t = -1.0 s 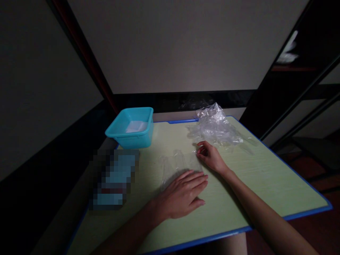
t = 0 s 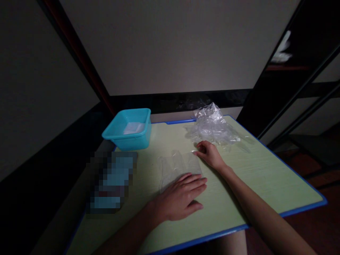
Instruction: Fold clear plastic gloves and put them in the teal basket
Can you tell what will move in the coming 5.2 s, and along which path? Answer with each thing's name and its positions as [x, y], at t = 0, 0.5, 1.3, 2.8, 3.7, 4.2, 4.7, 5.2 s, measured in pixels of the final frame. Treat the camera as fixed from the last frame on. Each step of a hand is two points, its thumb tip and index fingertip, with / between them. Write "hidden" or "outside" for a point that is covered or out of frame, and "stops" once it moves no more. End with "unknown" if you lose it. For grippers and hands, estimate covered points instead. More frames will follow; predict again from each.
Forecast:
right hand: [194, 152]/[197, 149] [198, 150]/[197, 148] [197, 156]/[195, 153] [184, 173]/[180, 158] [205, 187]/[199, 177] [205, 188]/[198, 186] [202, 183]/[195, 179] [203, 182]/[197, 179]

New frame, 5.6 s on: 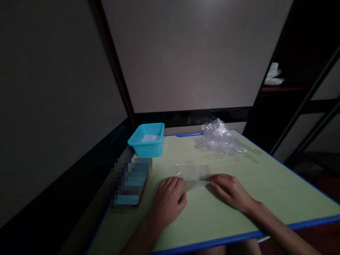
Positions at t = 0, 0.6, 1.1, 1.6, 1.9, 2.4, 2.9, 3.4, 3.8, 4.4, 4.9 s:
clear plastic glove: [192, 175] [192, 177] [192, 177] [195, 183] [191, 186] [190, 180] [191, 181] [192, 185] [191, 186] [191, 181] [191, 181]
left hand: [182, 194]/[185, 186] [185, 197]/[184, 186] [175, 192]/[181, 188] [177, 175]/[175, 181] [177, 171]/[176, 174] [182, 156]/[183, 152] [169, 168]/[172, 166] [169, 169]/[172, 170] [171, 170]/[173, 170] [173, 170]/[174, 163] [174, 171]/[175, 164]
right hand: [212, 186]/[207, 186] [211, 186]/[208, 191] [212, 186]/[209, 189] [211, 167]/[212, 173] [203, 164]/[207, 169] [211, 171]/[213, 173] [202, 177]/[188, 158] [207, 190]/[192, 158] [209, 193]/[192, 160] [206, 190]/[195, 158] [210, 192]/[195, 159]

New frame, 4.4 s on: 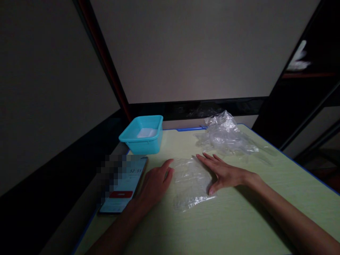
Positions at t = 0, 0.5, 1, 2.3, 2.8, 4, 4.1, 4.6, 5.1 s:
clear plastic glove: [191, 183] [191, 183] [202, 187] [194, 181] [192, 182] [192, 181] [192, 181] [191, 180] [188, 177]
left hand: [171, 170]/[173, 161] [171, 171]/[174, 163] [215, 188]/[201, 158] [181, 173]/[180, 160] [179, 169]/[183, 174] [178, 168]/[182, 174] [178, 168]/[182, 174] [177, 167]/[182, 173] [170, 163]/[173, 171]
right hand: [208, 195]/[197, 156] [213, 198]/[196, 158] [213, 199]/[197, 158] [214, 195]/[199, 161] [216, 202]/[218, 196] [217, 195]/[218, 198] [217, 194]/[218, 197] [212, 185]/[211, 187] [211, 181]/[202, 178]

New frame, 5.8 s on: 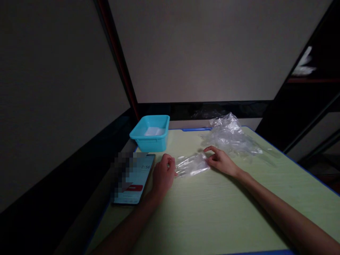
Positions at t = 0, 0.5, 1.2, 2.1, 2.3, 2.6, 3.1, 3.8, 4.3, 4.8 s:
left hand: [172, 159]/[174, 164] [172, 162]/[173, 161] [171, 163]/[171, 158] [177, 168]/[174, 157] [175, 164]/[172, 154] [183, 165]/[183, 157] [208, 170]/[197, 155] [196, 169]/[186, 155] [198, 170]/[187, 155] [194, 176]/[192, 157]
right hand: [206, 160]/[204, 154] [209, 160]/[207, 153] [209, 160]/[206, 153] [200, 167]/[197, 154] [197, 171]/[196, 155] [198, 169]/[197, 155] [200, 170]/[196, 156] [199, 169]/[197, 155] [199, 168]/[197, 155] [206, 159]/[201, 154]

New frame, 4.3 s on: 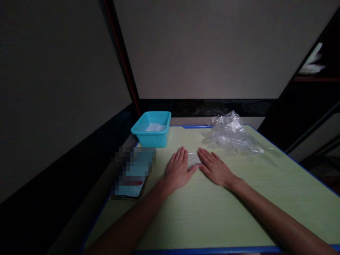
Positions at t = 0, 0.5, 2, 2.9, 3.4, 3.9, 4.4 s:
left hand: [198, 166]/[188, 152] [194, 172]/[193, 154] [201, 179]/[208, 164] [206, 192]/[211, 173] [207, 194]/[211, 172] stops
right hand: [199, 165]/[198, 153] [206, 156]/[201, 151] [217, 172]/[218, 168] [213, 170]/[219, 170] stops

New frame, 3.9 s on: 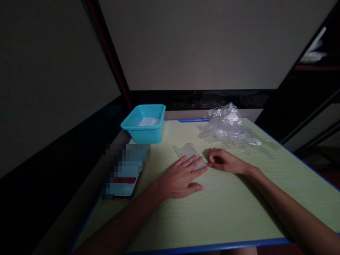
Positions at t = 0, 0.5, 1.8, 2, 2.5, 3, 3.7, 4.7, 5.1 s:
left hand: [204, 190]/[209, 169] [205, 192]/[208, 167] [191, 164]/[188, 147] [196, 169]/[193, 150] [198, 173]/[191, 154] [199, 174]/[191, 155] [199, 174]/[191, 155] [199, 174]/[192, 156] [201, 175]/[197, 161]
right hand: [208, 165]/[215, 165] [209, 165]/[215, 165] [208, 165]/[215, 165] [208, 165]/[215, 165] [208, 165]/[215, 166] [207, 172]/[208, 173] [205, 170]/[211, 174] [205, 170]/[199, 168] [206, 170]/[200, 167]

